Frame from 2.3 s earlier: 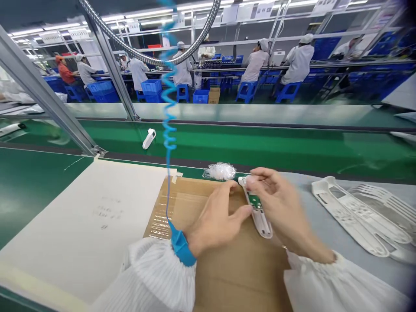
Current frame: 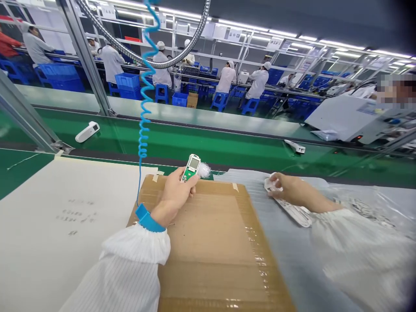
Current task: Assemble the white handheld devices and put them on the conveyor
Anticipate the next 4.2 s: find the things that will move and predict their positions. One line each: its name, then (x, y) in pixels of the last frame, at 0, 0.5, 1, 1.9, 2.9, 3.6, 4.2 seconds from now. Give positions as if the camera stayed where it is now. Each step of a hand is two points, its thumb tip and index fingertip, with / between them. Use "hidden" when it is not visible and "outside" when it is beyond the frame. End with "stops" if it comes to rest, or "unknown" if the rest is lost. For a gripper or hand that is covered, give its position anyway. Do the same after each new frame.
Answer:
white device body with green circuit board: (190, 170) (181, 169) (177, 169) (210, 167) (219, 175) (221, 173) (159, 134)
white plastic front cover: (278, 191) (238, 171) (208, 207) (216, 174) (207, 181) (216, 174) (159, 133)
left hand: (201, 175)/(197, 176) (200, 174)/(196, 175) (197, 172)/(194, 172) (201, 175)/(201, 167) (214, 185)/(209, 170) (199, 174)/(200, 184) (160, 148)/(155, 138)
right hand: (268, 183)/(273, 181) (238, 180)/(246, 187) (214, 207)/(216, 208) (212, 177)/(209, 167) (215, 171)/(205, 173) (224, 166)/(215, 170) (213, 176)/(215, 170)

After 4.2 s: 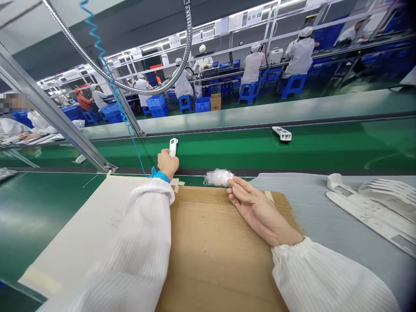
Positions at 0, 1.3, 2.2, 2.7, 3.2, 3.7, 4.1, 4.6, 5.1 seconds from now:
white device body with green circuit board: (173, 148) (97, 157) stops
white plastic front cover: (173, 147) (97, 157) stops
white device body with green circuit board: (282, 133) (282, 133) (215, 145) (194, 153) hidden (112, 200) (110, 192) (121, 187) (152, 185)
left hand: (178, 160)/(174, 152) (204, 193)/(210, 191) (204, 192)/(210, 190) (203, 192)/(209, 187) (213, 185)/(209, 172) (215, 186)/(222, 191) (206, 181)/(211, 187) (197, 177)/(200, 183) (199, 177)/(202, 184)
right hand: (232, 186)/(235, 179) (259, 150)/(258, 147) (232, 148)/(238, 149) (221, 158)/(214, 154) (206, 159)/(217, 159) (227, 177)/(230, 183) (215, 176)/(217, 181) (223, 175)/(221, 182) (323, 192)/(331, 198)

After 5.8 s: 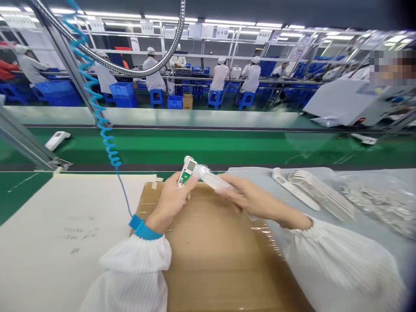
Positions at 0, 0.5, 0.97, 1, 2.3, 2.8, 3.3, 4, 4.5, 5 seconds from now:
white device body with green circuit board: (186, 172) (167, 169) (214, 175) (214, 175) (211, 179) (210, 180) (180, 162) (75, 146) stops
white plastic front cover: (216, 182) (199, 177) (220, 179) (219, 179) (208, 184) (210, 179) (181, 161) (74, 146) stops
left hand: (198, 175)/(193, 183) (174, 167)/(169, 178) (201, 185)/(200, 176) (202, 185)/(201, 176) (215, 190)/(211, 177) (198, 176)/(198, 197) (177, 165)/(175, 164) (193, 168)/(193, 173) (183, 183)/(184, 176) (180, 184)/(181, 177)
right hand: (217, 188)/(210, 184) (202, 186)/(199, 176) (212, 179)/(205, 169) (212, 178)/(205, 169) (217, 171)/(211, 176) (222, 166)/(213, 167) (218, 170)/(210, 167) (213, 176)/(214, 169) (211, 182)/(215, 171) (209, 183)/(213, 173)

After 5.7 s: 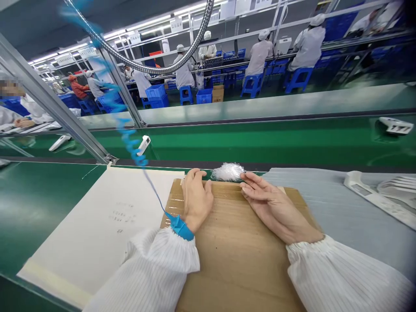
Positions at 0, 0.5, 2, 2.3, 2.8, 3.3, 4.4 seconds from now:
left hand: (206, 182)/(208, 175) (207, 182)/(209, 176) (207, 182)/(209, 177) (207, 182)/(209, 176) (203, 185)/(209, 184) (204, 184)/(210, 184) (207, 179)/(208, 176)

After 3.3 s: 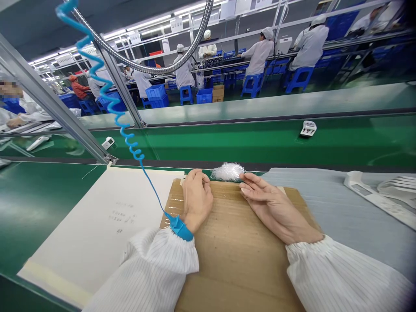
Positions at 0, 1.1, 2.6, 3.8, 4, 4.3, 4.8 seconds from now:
white device body with green circuit board: (308, 128) (308, 128) (261, 135) (192, 166) (190, 169) (201, 168) (217, 173)
white plastic front cover: (380, 198) (380, 198) (380, 198) (380, 198) (380, 198) (387, 196) (322, 172)
left hand: (203, 184)/(209, 184) (207, 179)/(207, 176) (208, 177)/(209, 173) (202, 170)/(206, 182) (198, 166)/(199, 177) (209, 165)/(210, 179) (225, 172)/(220, 174)
right hand: (241, 187)/(247, 175) (245, 189)/(249, 176) (288, 126)/(285, 125) (243, 161)/(241, 166) (252, 180)/(248, 181) (374, 192)/(369, 194) (302, 175)/(299, 163)

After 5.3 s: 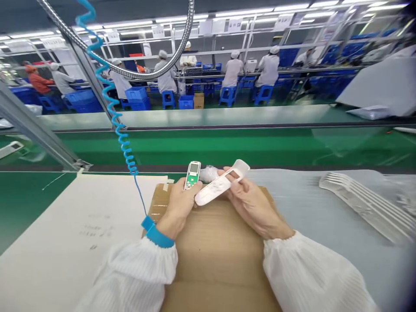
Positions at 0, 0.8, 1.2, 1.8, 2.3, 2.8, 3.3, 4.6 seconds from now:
white device body with green circuit board: (192, 177) (261, 198) hidden hidden (172, 151) (117, 151) stops
white plastic front cover: (221, 184) (249, 204) (232, 195) (235, 191) (172, 150) (117, 151) stops
left hand: (202, 179)/(198, 185) (240, 211)/(235, 193) (223, 193)/(216, 175) (217, 190)/(214, 192) (169, 159)/(170, 156) (175, 167)/(174, 161) (187, 183)/(188, 174) (188, 184)/(189, 176)
right hand: (231, 177)/(224, 170) (257, 167)/(245, 183) (231, 174)/(220, 179) (241, 169)/(232, 176) (230, 175)/(222, 174) (222, 190)/(224, 176) (222, 190)/(226, 177) (221, 189)/(224, 180)

